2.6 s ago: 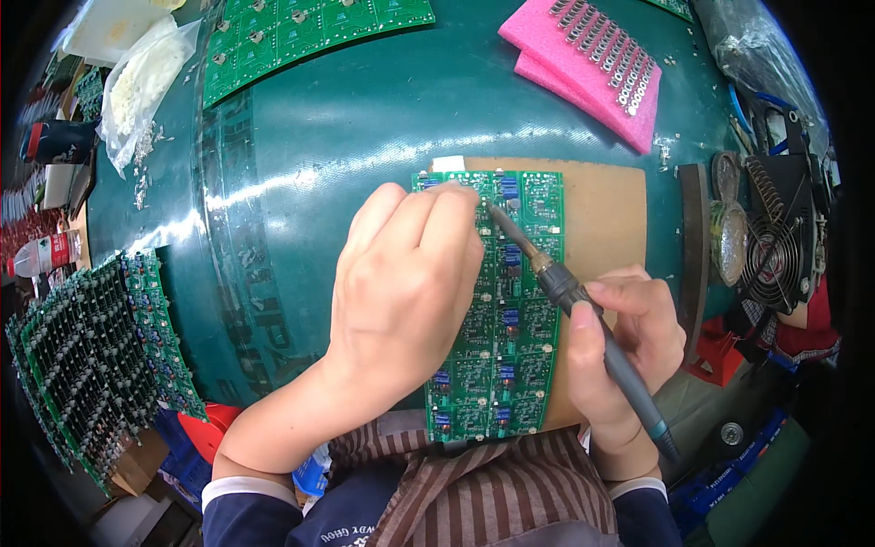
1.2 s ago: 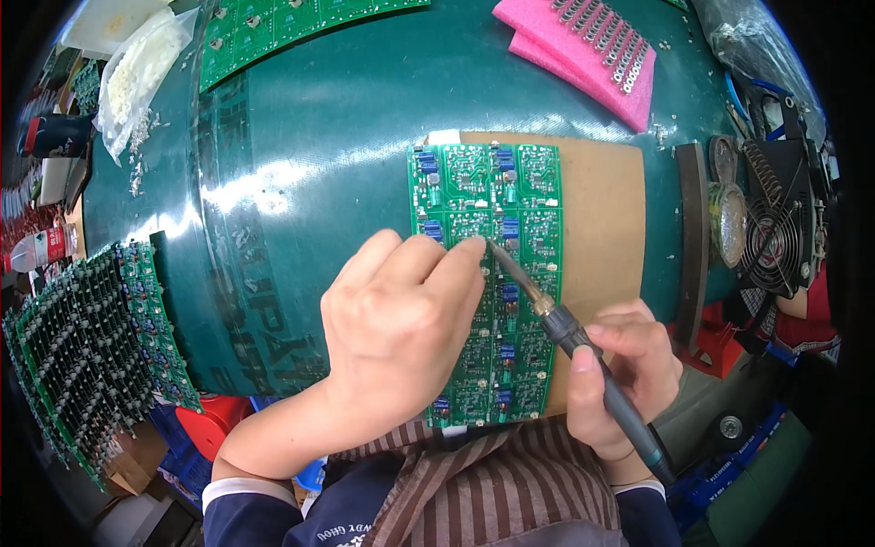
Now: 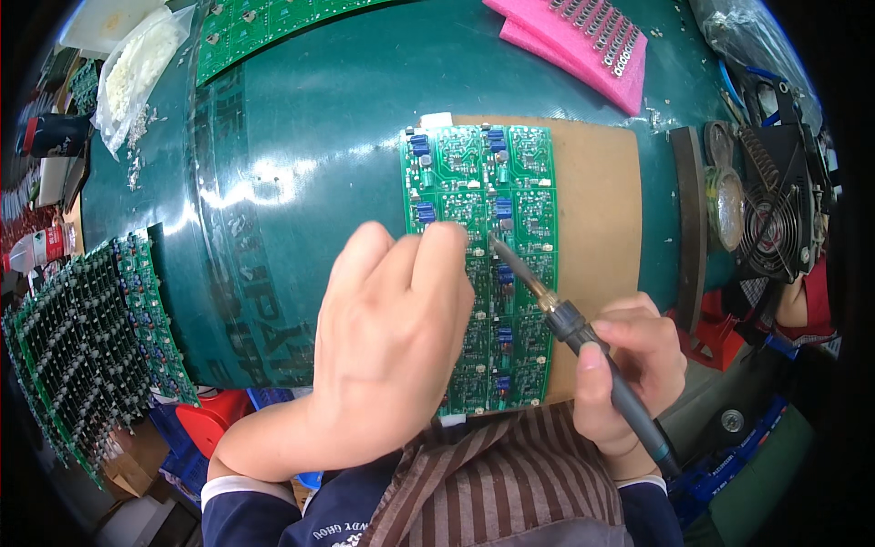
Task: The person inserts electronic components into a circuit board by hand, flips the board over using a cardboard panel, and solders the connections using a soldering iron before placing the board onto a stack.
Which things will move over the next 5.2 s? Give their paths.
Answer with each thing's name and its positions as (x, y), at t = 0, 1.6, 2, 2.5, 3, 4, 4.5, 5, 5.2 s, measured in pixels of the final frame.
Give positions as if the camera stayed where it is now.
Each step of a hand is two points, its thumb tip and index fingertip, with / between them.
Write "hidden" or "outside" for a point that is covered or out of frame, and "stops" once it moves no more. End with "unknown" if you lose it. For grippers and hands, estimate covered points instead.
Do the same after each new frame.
soldering iron: (580, 342) (565, 377) (565, 385) (557, 421) (555, 418) (551, 422) (550, 424) (732, 311) (723, 299)
green circuit board panel: (485, 267) (485, 267) (484, 269) (485, 268) (485, 271) (485, 272) (484, 270) (490, 291) (490, 291)
left hand: (447, 272)/(456, 257) (449, 312)/(455, 304) (452, 316)/(457, 305) (465, 353)/(463, 350) (456, 351)/(462, 347) (454, 360)/(458, 351) (456, 363)/(460, 353) (410, 370)/(418, 356) (429, 391)/(436, 387)
right hand: (569, 347)/(601, 326) (553, 384)/(580, 367) (560, 393)/(585, 376) (551, 426)/(573, 412) (551, 424)/(572, 410) (543, 428)/(568, 416) (542, 429)/(568, 417) (734, 306)/(742, 302) (723, 293)/(728, 287)

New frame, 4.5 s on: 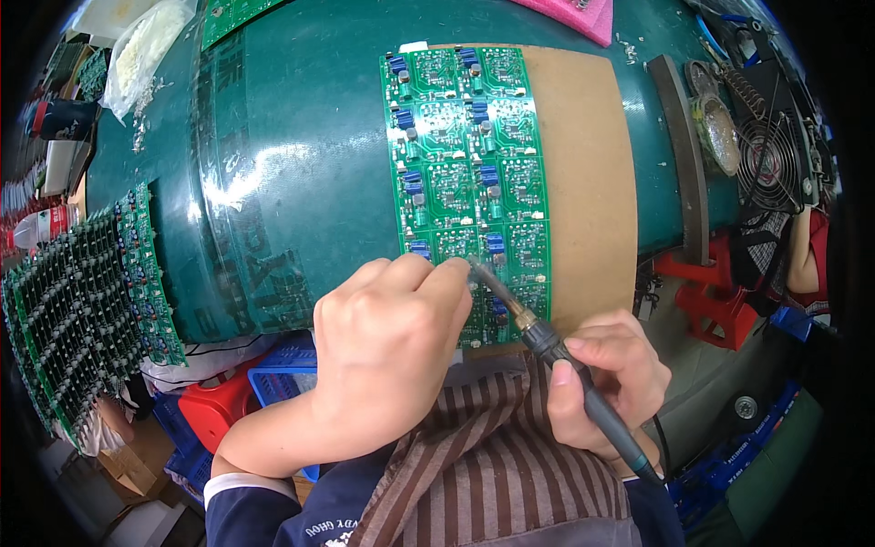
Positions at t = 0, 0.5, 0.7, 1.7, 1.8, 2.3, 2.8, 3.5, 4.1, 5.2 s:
soldering iron: (558, 356) (742, 243) (730, 230) (551, 398) (550, 398) (547, 400) (633, 348) (679, 124) (705, 206) (687, 191)
green circuit board panel: (469, 186) (475, 200) (475, 200) (475, 197) (477, 198) (476, 198) (472, 197) (589, 210) (456, 261) (479, 254)
left hand: (446, 291)/(450, 277) (394, 292)/(401, 271) (416, 316)/(423, 305) (441, 334)/(452, 325) (444, 331)/(456, 321) (451, 334)/(459, 324) (454, 333)/(452, 319) (464, 400)/(528, 345) (299, 305)/(297, 282) (324, 269)/(329, 239)
right hand: (549, 364)/(577, 343) (743, 236)/(750, 234) (729, 222)/(734, 218) (550, 403)/(570, 390) unknown

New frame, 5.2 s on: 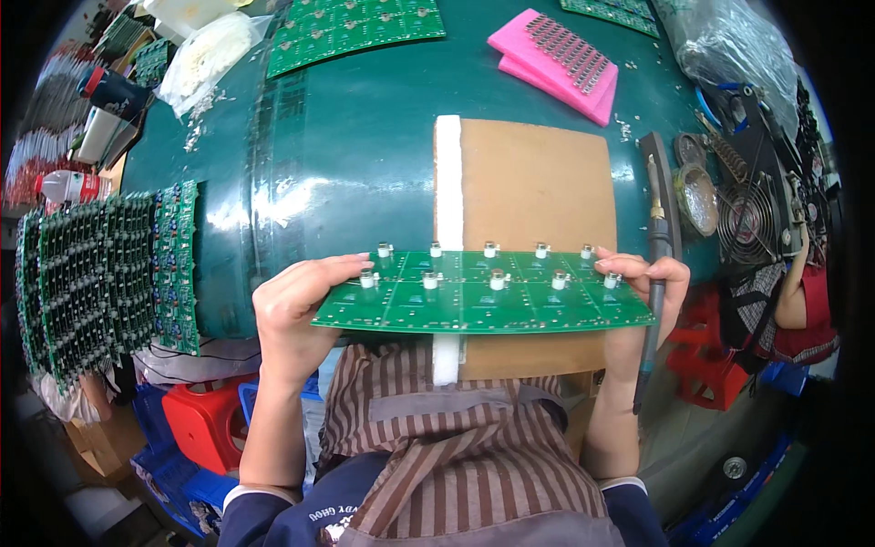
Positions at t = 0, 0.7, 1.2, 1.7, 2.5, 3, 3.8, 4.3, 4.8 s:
soldering iron: (659, 246) (661, 253) (628, 296) (631, 288) (667, 188) hidden outside (478, 3) (516, 12)
green circuit board panel: (481, 291) (472, 280) (178, 268) (186, 270) (177, 268) stops
green circuit board panel: (355, 36) (355, 36) (355, 36) (355, 36) (355, 36) (355, 36) (355, 36) (363, 57) (351, 81)
brown cardboard panel: (526, 226) (526, 226) (542, 235) (549, 228) (579, 245) (436, 144) (368, 2) (366, 17) (357, 18)
left hand: (351, 287)/(361, 261) (338, 303)/(341, 285) (172, 339)/(177, 352) (182, 334)/(200, 344) (178, 333)/(200, 337) (366, 410)/(271, 318) (298, 32)/(291, 40) (298, 50)/(289, 57) (273, 70)/(269, 61)
right hand: (604, 275)/(648, 271) (600, 305)/(649, 268) (576, 366)/(617, 320) (594, 345)/(618, 316) (682, 379)/(725, 322) (434, 91)/outside outside (437, 8)/outside (446, 15)/outside

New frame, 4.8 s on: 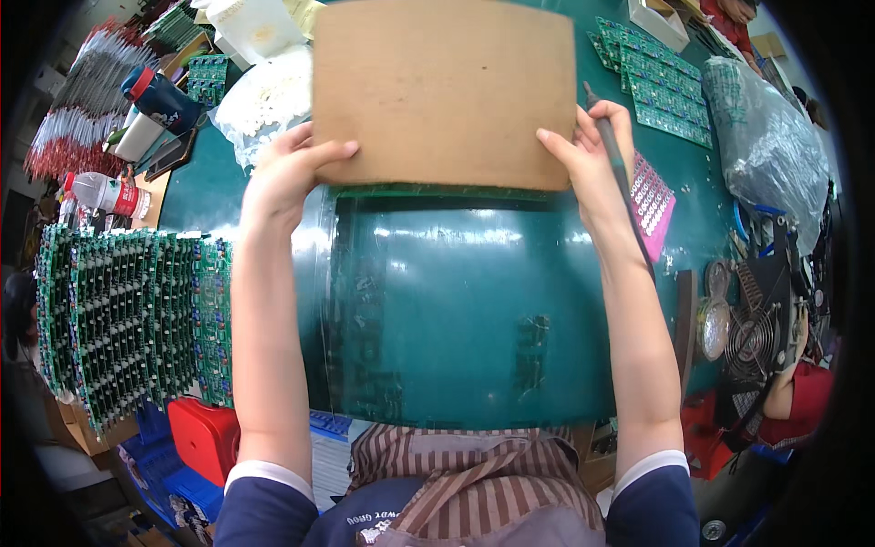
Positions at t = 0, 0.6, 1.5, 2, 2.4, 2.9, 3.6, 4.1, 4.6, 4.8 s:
soldering iron: (608, 142) (565, 352) (587, 286) (621, 319) (629, 375) (618, 370) (628, 378) (607, 411) stops
green circuit board panel: (444, 193) (435, 365) (522, 381) (538, 379) (536, 369) (538, 370) (546, 375) (539, 335) (530, 330) (526, 332)
brown cardboard panel: (443, 96) (452, 423) (570, 378) (578, 367) stops
left hand: (353, 145)/(345, 125) (333, 397)/(334, 398) (508, 449)/(507, 450) (507, 346)/(548, 319) (550, 310)/(557, 300) (548, 312)/(552, 315) (551, 312)/(560, 307) (549, 353)/(557, 348) stops
right hand: (542, 129)/(584, 109) (554, 391)/(562, 382) (562, 321)/(576, 295) (580, 350)/(607, 323) (631, 374)/(639, 359) (613, 380)/(629, 358) (622, 387)/(639, 368) (600, 420)/(619, 405) (597, 423)/(617, 409) (596, 427)/(616, 412)

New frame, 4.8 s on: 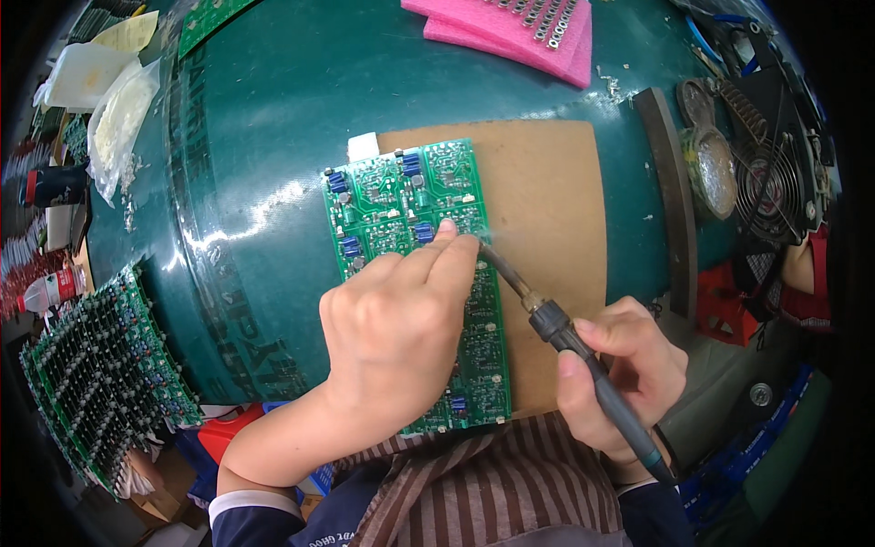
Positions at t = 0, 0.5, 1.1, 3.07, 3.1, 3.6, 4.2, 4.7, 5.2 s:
soldering iron: (566, 341) (577, 388) (567, 389) (564, 425) (563, 424) (564, 429) (563, 453) (559, 456) (623, 426)
green circuit board panel: (417, 241) (422, 281) (422, 279) (428, 294) (429, 296) stops
left hand: (455, 261)/(457, 251) (465, 325)/(472, 315) (466, 324)/(477, 307) (471, 361)/(484, 355) (475, 362)/(488, 357) (461, 366)/(474, 354) (479, 404)/(483, 405) stops
right hand: (558, 358)/(582, 333) (567, 403)/(590, 382) (556, 403)/(580, 384) (560, 434)/(580, 422) (559, 433)/(579, 421) (559, 440)/(579, 427) (556, 462)/(579, 450) (553, 464)/(574, 454) (619, 435)/(639, 420)

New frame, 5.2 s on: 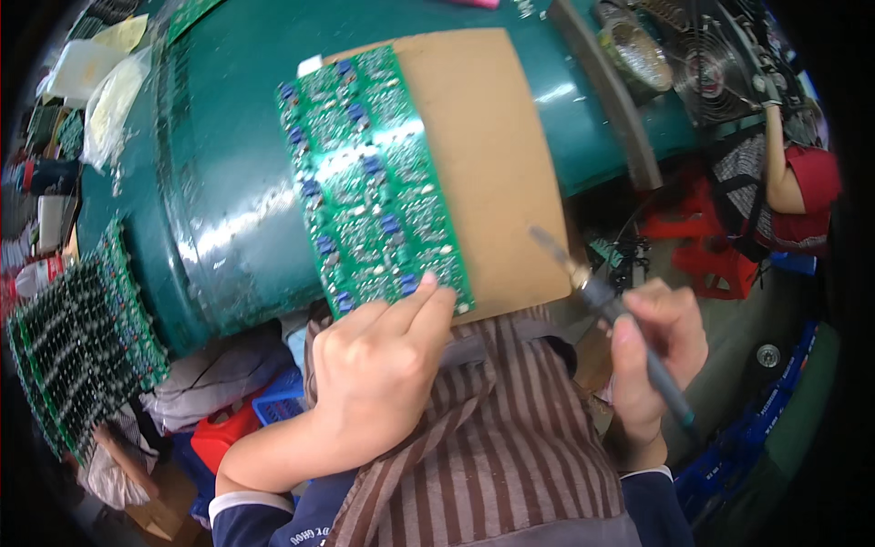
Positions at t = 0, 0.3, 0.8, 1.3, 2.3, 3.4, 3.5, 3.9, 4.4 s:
soldering iron: (612, 312) (683, 137) (456, 133) (422, 128) (417, 130) (439, 188) (439, 190) (441, 192) (455, 206)
green circuit board panel: (372, 185) (370, 176) (348, 160) (348, 157) (356, 164) (364, 175) (367, 177) (366, 175) (361, 172)
left hand: (436, 307)/(443, 298) (420, 314)/(430, 309) (295, 116)/(289, 106) (315, 121)/(303, 104) (322, 129)/(315, 108) (332, 178)/(327, 155) (335, 179)/(330, 160) (334, 173)/(332, 153) (331, 182)/(326, 167)
right hand: (612, 325)/(630, 300) (680, 129)/(683, 127) (457, 146)/(471, 115) (426, 143)/(438, 114) (419, 148)/(432, 120) (442, 211)/(450, 172) (444, 215)/(450, 172) (447, 215)/(452, 173) (457, 228)/(465, 188)

